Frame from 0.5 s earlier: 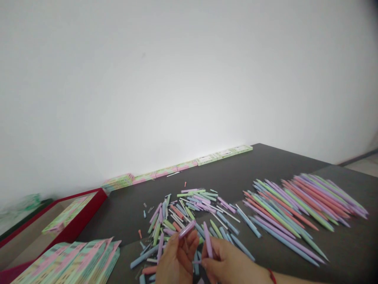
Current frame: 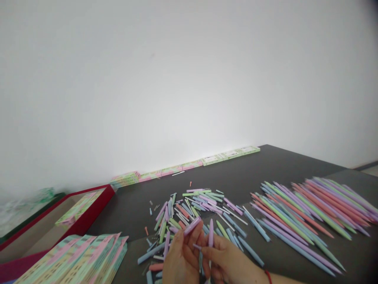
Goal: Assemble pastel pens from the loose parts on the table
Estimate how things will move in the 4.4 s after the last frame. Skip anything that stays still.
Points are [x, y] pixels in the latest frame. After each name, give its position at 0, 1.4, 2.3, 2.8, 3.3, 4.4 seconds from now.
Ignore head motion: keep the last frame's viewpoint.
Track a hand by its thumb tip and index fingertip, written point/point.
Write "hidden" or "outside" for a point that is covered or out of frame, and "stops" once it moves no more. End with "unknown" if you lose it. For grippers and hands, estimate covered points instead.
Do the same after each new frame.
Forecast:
purple pen front barrel: [192, 226] hidden hidden [182, 227] [183, 227] [191, 232]
purple pen rear barrel: [211, 235] [218, 223] [217, 221] [217, 223] [216, 225] [217, 219]
thin white pen refill: [198, 247] [204, 237] [204, 233] [203, 234] [204, 235] [205, 231]
left hand: [188, 232]/[192, 224] [189, 226]/[187, 234] [194, 232]/[193, 247] [195, 233]/[194, 247] [198, 236]/[196, 245] [182, 226]/[182, 227]
right hand: [198, 248]/[199, 257] [209, 239]/[209, 238] [215, 235]/[213, 237] [215, 233]/[213, 235] [215, 238]/[213, 239] [214, 230]/[213, 232]

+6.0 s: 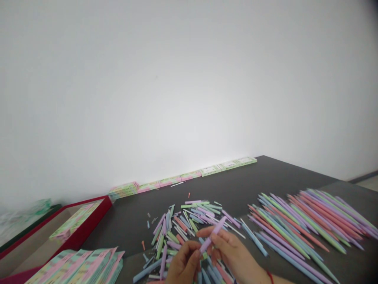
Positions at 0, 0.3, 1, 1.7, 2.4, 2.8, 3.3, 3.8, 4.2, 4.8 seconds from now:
purple pen front barrel: [206, 245] [204, 251] [205, 252] [198, 252] [200, 258] [200, 260] [200, 261] [202, 264] [177, 246] [175, 254]
purple pen rear barrel: [219, 226] [216, 236] [217, 239] [212, 242] [208, 256] [209, 258] [207, 261] [210, 267] [199, 270] outside
left hand: [202, 250]/[203, 255] [203, 256]/[206, 255] [203, 257]/[207, 259] [195, 257]/[198, 260] [199, 263]/[201, 263] [200, 265]/[202, 263] [200, 265]/[201, 265] [201, 266]/[205, 268] [171, 230]/[183, 232] [171, 236]/[174, 256]
right hand: [212, 231]/[202, 235] [207, 245]/[198, 248] [208, 248]/[197, 243] [211, 246]/[212, 246] [212, 256]/[217, 262] [212, 260]/[216, 264] [210, 264]/[213, 266] [206, 269]/outside outside [197, 281]/outside

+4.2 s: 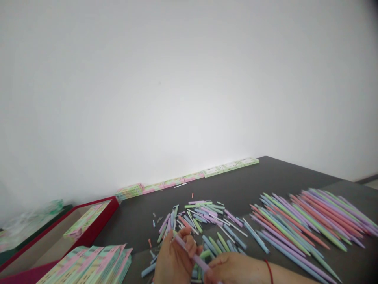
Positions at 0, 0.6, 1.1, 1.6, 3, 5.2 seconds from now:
purple pen front barrel: [182, 244] [183, 250] [187, 244] [272, 242] [242, 225] [242, 225]
purple pen rear barrel: [203, 265] [211, 283] [208, 271] [295, 263] hidden [265, 249]
heap of loose pastel pen parts: [197, 232] [197, 232] [197, 232] [197, 232] [199, 239] [195, 246]
left hand: [176, 228]/[187, 230] [176, 234]/[179, 251] [172, 230]/[182, 227] [164, 230]/[174, 224] [154, 229]/[162, 223] unknown
right hand: [205, 280]/outside [201, 276]/outside [201, 274]/outside [301, 270]/[305, 282] [259, 244]/[247, 239] [228, 277]/[214, 252]

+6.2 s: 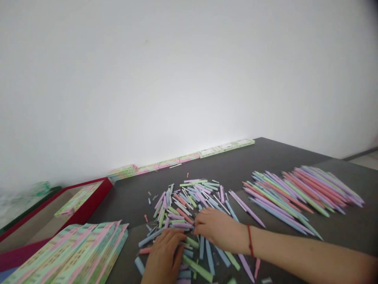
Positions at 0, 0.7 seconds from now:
left hand: [181, 246]/[187, 240] [166, 254]/[176, 258]
right hand: [200, 237]/[196, 238] [208, 241]/[206, 243]

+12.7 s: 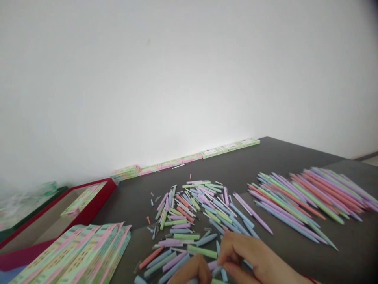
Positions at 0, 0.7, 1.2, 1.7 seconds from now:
right hand: [228, 265]/[224, 273] [227, 225]/[230, 225] [228, 209]/[236, 213] [225, 209]/[227, 209]

